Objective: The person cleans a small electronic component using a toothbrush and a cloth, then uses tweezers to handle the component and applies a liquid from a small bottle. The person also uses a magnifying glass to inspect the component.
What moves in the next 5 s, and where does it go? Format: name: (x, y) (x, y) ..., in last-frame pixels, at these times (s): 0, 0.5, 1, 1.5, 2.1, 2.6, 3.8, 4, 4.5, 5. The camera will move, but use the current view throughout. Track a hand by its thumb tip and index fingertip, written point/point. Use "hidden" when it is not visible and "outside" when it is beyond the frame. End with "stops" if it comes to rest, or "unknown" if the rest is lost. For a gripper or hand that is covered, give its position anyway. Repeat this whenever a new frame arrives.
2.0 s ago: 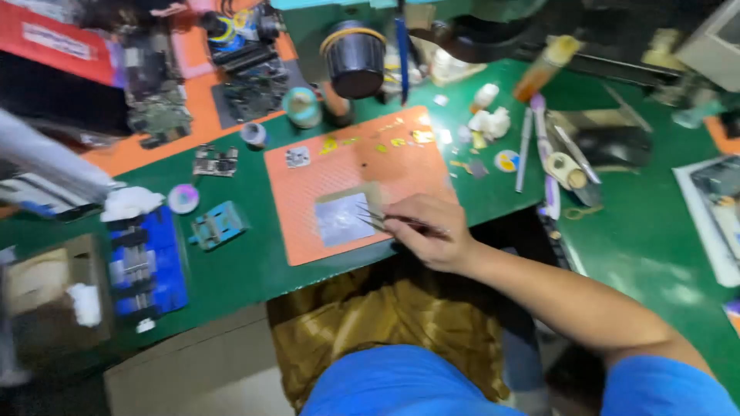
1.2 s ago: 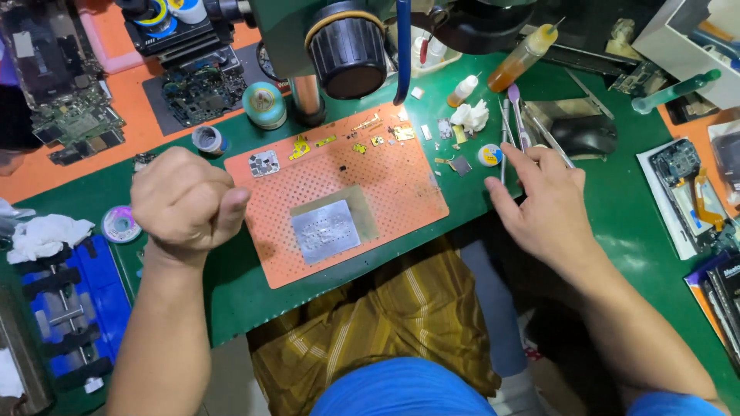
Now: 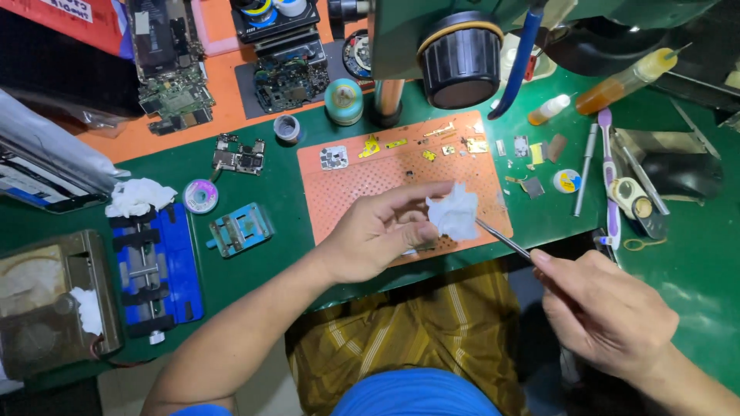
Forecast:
metal tweezers with red grip: (515, 246) (493, 254) (497, 251) (590, 167) (600, 163) (606, 158) (599, 148) stops
small crumpled white tissue: (453, 214) (440, 237) (412, 231) (367, 181) (350, 175) (365, 172) hidden hidden hidden (585, 169)
left hand: (432, 229)/(445, 189) (434, 238)/(441, 222) (419, 222)/(425, 215) (374, 181)/(365, 175) (361, 172)/(344, 178) (360, 175)/(355, 174) (359, 196)/(324, 208) (280, 112)/(255, 101) (310, 149)/(281, 124) (357, 188)/(337, 168)
right hand: (546, 285)/(542, 256) (527, 293)/(519, 264) (546, 289)/(530, 263) (600, 191)/(608, 169) (589, 189)/(611, 170) (591, 187)/(599, 170) (585, 203)/(581, 189) (561, 185)/(587, 162) (571, 183)/(589, 162) (601, 175)/(599, 157)

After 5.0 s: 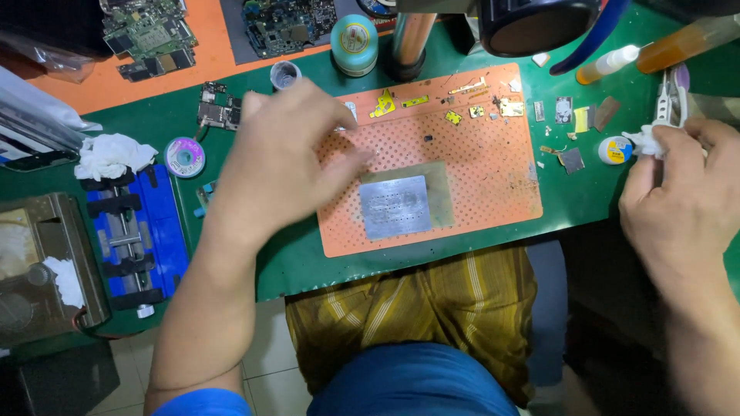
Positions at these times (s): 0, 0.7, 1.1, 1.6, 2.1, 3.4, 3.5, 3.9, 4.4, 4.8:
small crumpled white tissue: (643, 141) (640, 110) stops
square perforated metal stencil: (395, 207) (399, 206) (398, 203) (401, 203) (399, 204) (395, 204) (396, 204) (399, 207) (404, 205) (406, 193)
small yellowish scraper blade: (582, 119) (582, 119) (582, 119) (582, 119) (582, 119) (587, 147) (591, 162) (582, 214) (398, 214) (386, 208)
left hand: (368, 156)/(345, 130) (384, 225)/(374, 183) (388, 231)/(375, 185) (394, 230)/(382, 187) (391, 228)/(382, 183) (388, 231)/(378, 182) (387, 232)/(377, 182) (388, 227)/(374, 181) (388, 206)/(380, 175) (372, 182)/(385, 172)
right hand: (660, 149)/(664, 127) (609, 183)/(610, 169) (567, 203)/(564, 198) (603, 166)/(609, 180) (629, 138)/(621, 126) (592, 162)/(588, 148) (604, 183)/(591, 166) (588, 218)/(583, 215) (405, 224)/(401, 214) (396, 218)/(395, 210)

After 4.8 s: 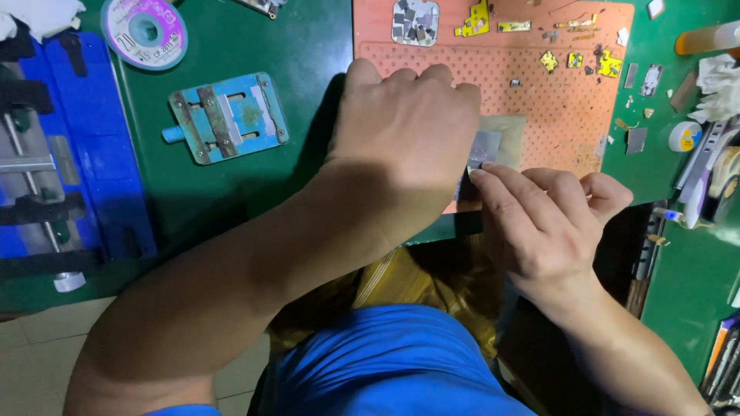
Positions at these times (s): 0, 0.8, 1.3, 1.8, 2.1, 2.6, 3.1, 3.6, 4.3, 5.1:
square perforated metal stencil: (480, 153) (485, 151) (481, 152) (479, 161) (486, 171) (472, 170) (481, 165) (481, 174) (570, 212) (476, 171)
small yellowish scraper blade: (471, 172) (481, 162) (480, 160) (485, 182) (543, 191) (490, 173) (499, 167) (548, 157) (635, 152) (516, 188)
left hand: (446, 131)/(457, 119) (459, 119)/(464, 124) (449, 122)/(461, 119) (447, 145)/(458, 122) (471, 175)/(471, 140) (468, 173)/(464, 139) (458, 170)/(456, 143) (471, 183)/(473, 141) (555, 213)/(562, 209) (470, 163)/(472, 137)
right hand: (494, 189)/(482, 177) (492, 170)/(481, 170) (498, 172)/(489, 170) (513, 198)/(508, 190) (565, 206)/(567, 200) (535, 188)/(512, 178) (532, 171)/(510, 170) (590, 180)/(574, 165) (660, 175)/(668, 178) (547, 195)/(554, 198)

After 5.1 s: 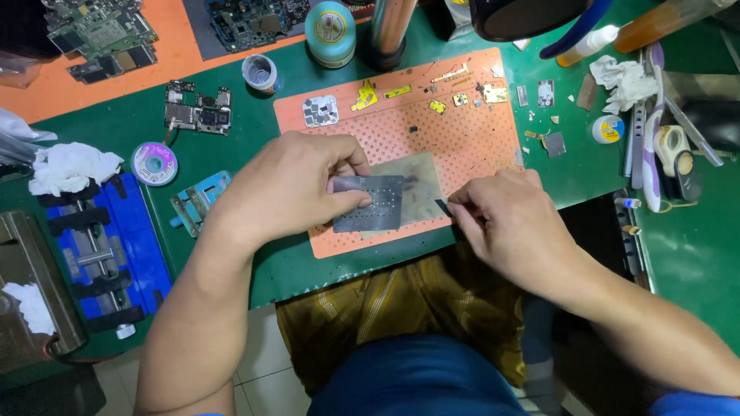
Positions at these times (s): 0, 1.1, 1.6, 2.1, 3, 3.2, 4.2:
metal tweezers with red grip: (638, 141) hidden hidden hidden (426, 202) (428, 203) (441, 269)
square perforated metal stencil: (368, 203) (406, 200) (399, 200) (384, 202) (387, 204) (387, 204) (404, 211)
small yellowish scraper blade: (444, 208) (586, 140) stops
small white tape patch: hidden (422, 202) (414, 205) (395, 208) (395, 201) (398, 200) (416, 200)
left hand: (361, 199)/(357, 180) (380, 217)/(389, 222) (383, 235)/(382, 230) (365, 243)/(372, 215) (370, 226)/(385, 199) (369, 226)/(385, 199) (411, 202)/(400, 203)
right hand: (451, 210)/(458, 210) (593, 141)/(643, 138) (643, 113)/(643, 123) (655, 224)/(645, 157) (460, 221)/(436, 198) (456, 218)/(440, 195) (441, 262)/(424, 228)

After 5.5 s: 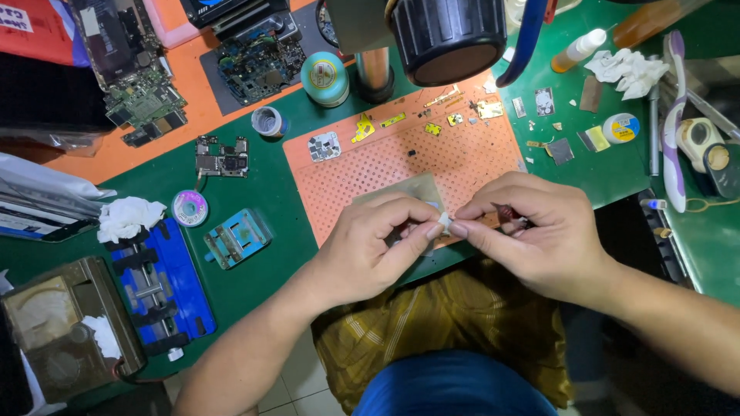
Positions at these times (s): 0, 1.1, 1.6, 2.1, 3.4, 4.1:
metal tweezers with red grip: (504, 216) (501, 214) (512, 213) (512, 275) outside outside
square perforated metal stencil: hidden (419, 230) (419, 230) (419, 230) (390, 232) (394, 238)
small white tape patch: (445, 223) (434, 219) (447, 203) (460, 244) hidden hidden
left hand: (436, 227)/(437, 226) (415, 219)/(420, 221) (444, 233)/(449, 210) (443, 242)/(447, 241) (371, 251)/(362, 214) (385, 255)/(374, 249)
right hand: (453, 228)/(462, 221) (452, 217)/(441, 206) (457, 212)/(448, 204) (481, 240)/(466, 242) outside outside

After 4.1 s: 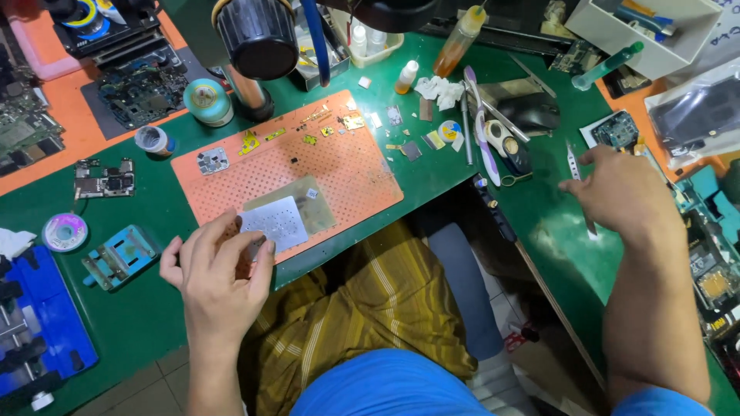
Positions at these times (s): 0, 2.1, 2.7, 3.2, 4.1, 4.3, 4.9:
metal tweezers with red grip: (579, 187) (508, 211) (508, 211) (508, 211) (508, 211) hidden hidden
square perforated metal stencil: (274, 226) (248, 242) (260, 239) stops
purple and white toothbrush: (480, 125) (392, 168) (321, 274) (323, 249) (334, 249) (327, 243) (325, 252)
left hand: (269, 244)/(258, 239) (272, 264)/(221, 228) (284, 272)/(225, 236) (280, 272)/(222, 242) (281, 273)/(226, 245) stops
right hand: (562, 184)/(583, 166) (432, 209)/(408, 163) (371, 297)/(327, 259) (376, 299)/(329, 259) (386, 279)/(329, 239) (384, 276)/(331, 239) (389, 278)/(326, 246)

